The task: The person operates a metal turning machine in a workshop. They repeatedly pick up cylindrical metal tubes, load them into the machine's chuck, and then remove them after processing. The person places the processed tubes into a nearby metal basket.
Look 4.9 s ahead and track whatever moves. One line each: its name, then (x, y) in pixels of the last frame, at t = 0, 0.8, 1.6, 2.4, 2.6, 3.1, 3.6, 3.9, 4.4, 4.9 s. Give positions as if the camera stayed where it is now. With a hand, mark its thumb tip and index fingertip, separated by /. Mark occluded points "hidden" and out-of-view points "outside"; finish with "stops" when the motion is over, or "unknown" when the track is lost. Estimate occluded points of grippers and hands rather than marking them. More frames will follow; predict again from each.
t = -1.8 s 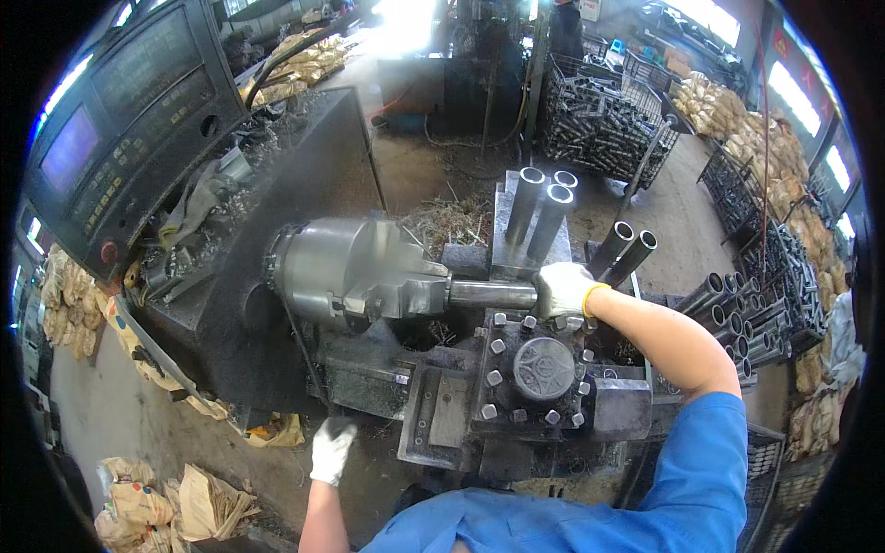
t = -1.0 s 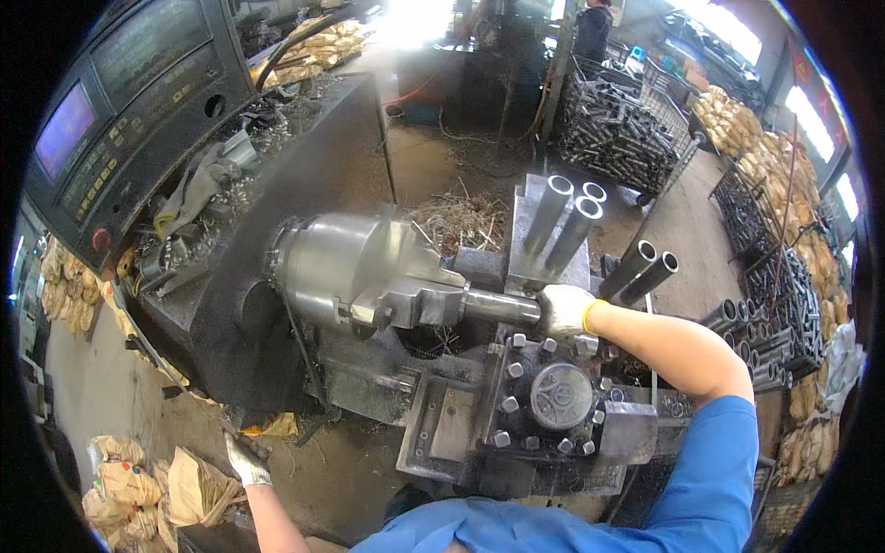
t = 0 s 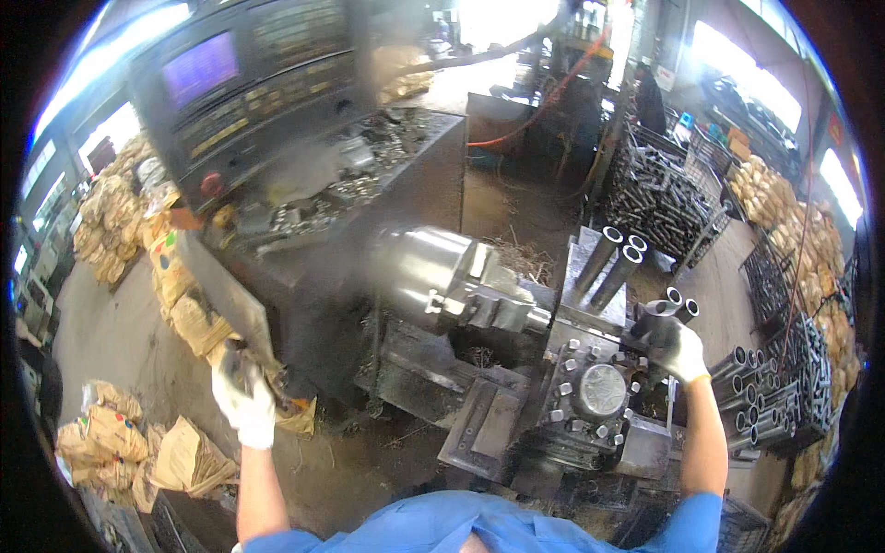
steel tube: (608, 330) (617, 528) outside hidden hidden hidden hidden hidden hidden hidden
left hand: (253, 359)/(236, 346) (527, 519)/(542, 454) outside unknown
right hand: (652, 346)/(661, 328) (579, 539)/(587, 517) outside unknown

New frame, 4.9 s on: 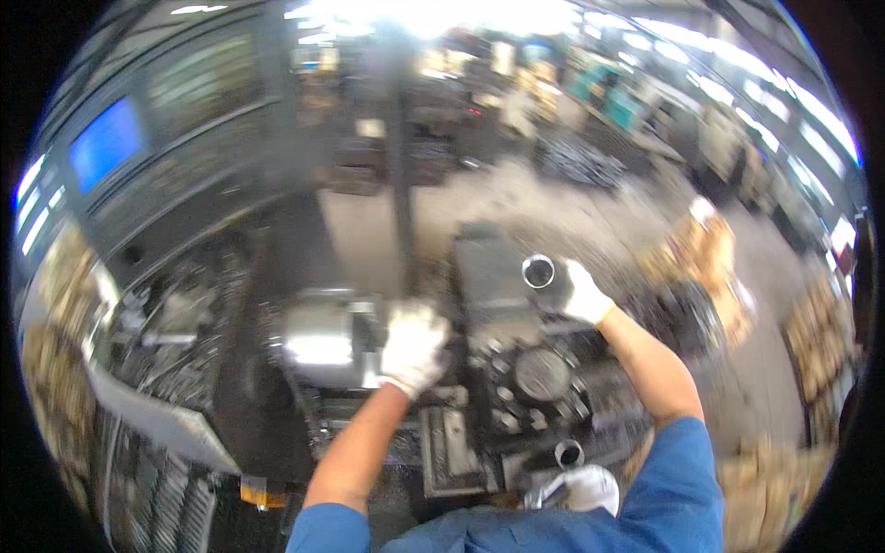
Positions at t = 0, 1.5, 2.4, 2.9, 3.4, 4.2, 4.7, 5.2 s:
steel tube: (557, 458) (492, 308) (437, 315) (445, 337) (445, 337) hidden hidden hidden
left hand: (440, 355)/(441, 325) (303, 504)/(303, 498) (257, 505)/(264, 497) (270, 486)/(245, 475) (243, 244)/(213, 204) outside outside unknown
right hand: (534, 301)/(533, 269) (537, 313)/(532, 300) (442, 330)/(429, 295) (657, 404)/(662, 401) (568, 493)/(571, 492) (420, 508)/(422, 504) outside outside

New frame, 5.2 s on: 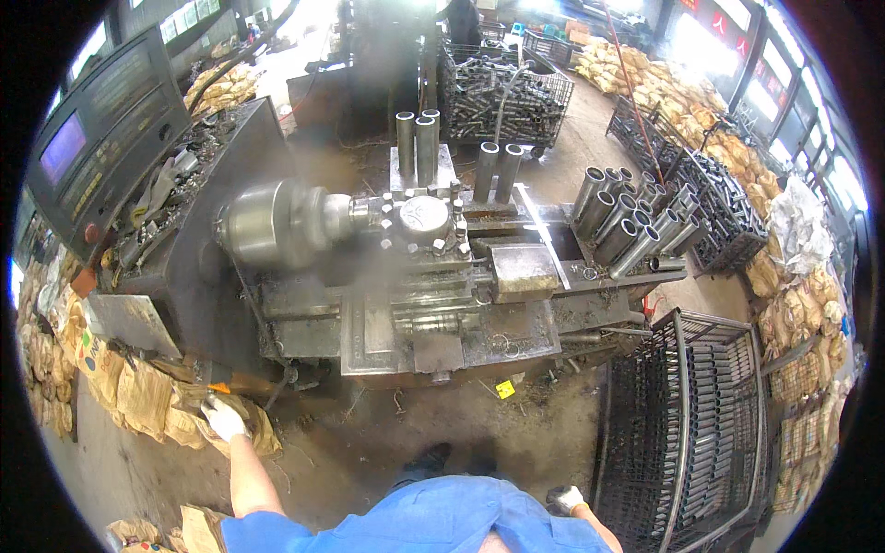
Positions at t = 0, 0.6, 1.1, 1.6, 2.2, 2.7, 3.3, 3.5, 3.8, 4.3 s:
steel tube: hidden hidden hidden hidden hidden (709, 335) (578, 379) (453, 395) (346, 328) (372, 307)
steel tube: hidden hidden hidden hidden hidden (718, 337) (606, 338) (539, 352) (452, 323) (452, 309)
left hand: (209, 397)/(203, 403) (340, 423)/(347, 426) (491, 423)/(481, 422) (577, 421)/(563, 424) (584, 425)/(570, 428) (576, 420)/(564, 418) (556, 424)/(538, 398) (422, 438)/(394, 415) (365, 332)/(339, 322) (396, 322)/(375, 293)
right hand: (545, 495)/(544, 498) (630, 431)/(633, 424) (671, 375)/(672, 373) (640, 376)/(640, 372) (648, 368)/(648, 368) (710, 345)/(712, 343) (614, 373)/(612, 353) (550, 370)/(526, 350) (470, 342)/(434, 318) (446, 277)/(420, 246)

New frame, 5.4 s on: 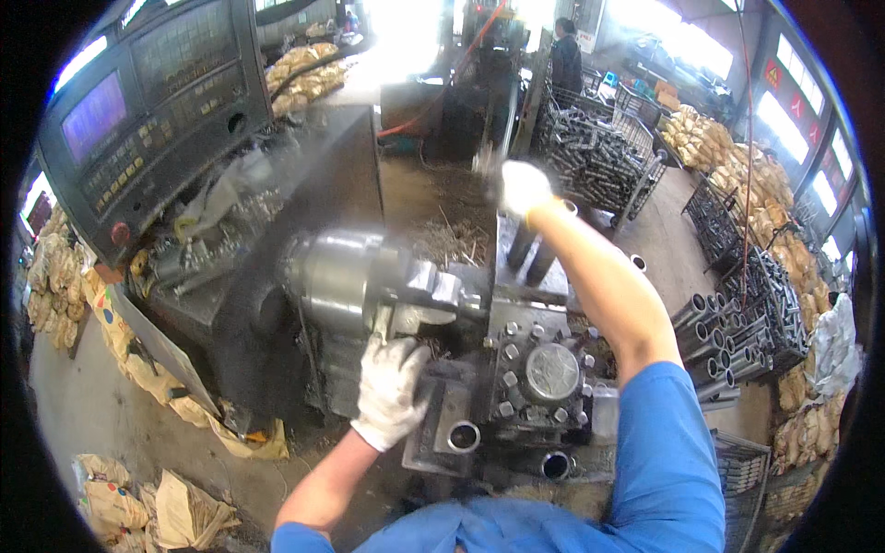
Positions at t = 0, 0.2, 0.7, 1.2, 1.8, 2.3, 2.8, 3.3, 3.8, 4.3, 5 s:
steel tube: (470, 304) (470, 304) (511, 315) hidden hidden (532, 321) (518, 300) (678, 320) (560, 541) outside hidden
steel tube: (460, 441) (460, 441) (460, 441) (450, 427) (489, 306) (461, 305) (458, 307) (458, 307) (458, 307) hidden hidden
left hand: (421, 385)/(416, 350) (439, 354)/(444, 318) (446, 313)/(452, 288) (470, 445)/(457, 413) (367, 430)/(355, 422) (227, 449)/(241, 455) (222, 450)/(222, 451) (169, 227)/(145, 195) (411, 526)/(409, 480) outside outside
right hand: (480, 188)/(485, 174) (471, 309)/(472, 298) (554, 331)/(549, 332) (486, 338)/(470, 314) (532, 317)/(537, 306) (472, 320)/(459, 284) (563, 322)/(564, 306) (680, 328)/(694, 297) (532, 552)/(521, 533) outside unknown

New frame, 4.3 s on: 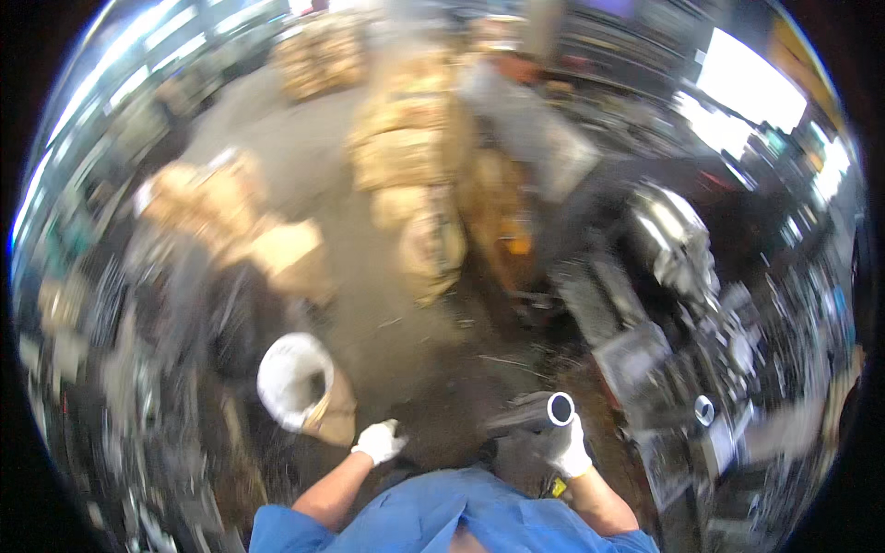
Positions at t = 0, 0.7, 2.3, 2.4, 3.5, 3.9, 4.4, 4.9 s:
steel tube: (532, 413) (194, 453) (147, 455) (147, 455) (147, 455) (147, 455) (145, 450) (101, 468)
steel tube: hidden (129, 495) (129, 495) (129, 495) (122, 447) (129, 346) hidden hidden
left hand: (405, 440)/(396, 431) outside (142, 539)/(125, 533) (141, 533)/(124, 526) (152, 495)/(136, 491) (145, 498)/(130, 498) (143, 502)/(123, 496) outside
right hand: (510, 434)/(517, 408) (215, 464)/(201, 452) (129, 427)/(128, 425) (129, 436)/(129, 436) (140, 421)/(135, 427) (171, 361)/(167, 348) (166, 443)/(147, 431) (110, 434)/(106, 434)

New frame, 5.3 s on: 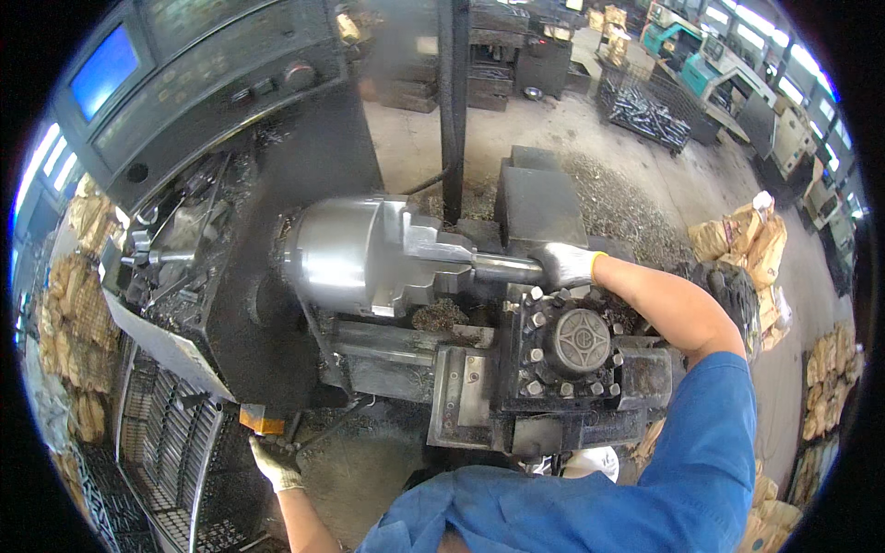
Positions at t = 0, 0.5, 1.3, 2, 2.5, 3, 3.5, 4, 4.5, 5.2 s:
steel tube: (506, 270) (481, 269) (481, 269) hidden hidden hidden hidden hidden hidden hidden
left hand: (251, 436)/(266, 425) (258, 434)/(253, 429) (319, 203)/(292, 174) outside outside outside outside outside outside outside
right hand: (535, 287)/(525, 265) (606, 262)/(606, 229) (732, 332)/(736, 327) (399, 448)/(398, 440) (303, 492)/(304, 489) (325, 540)/(328, 535) outside outside unknown

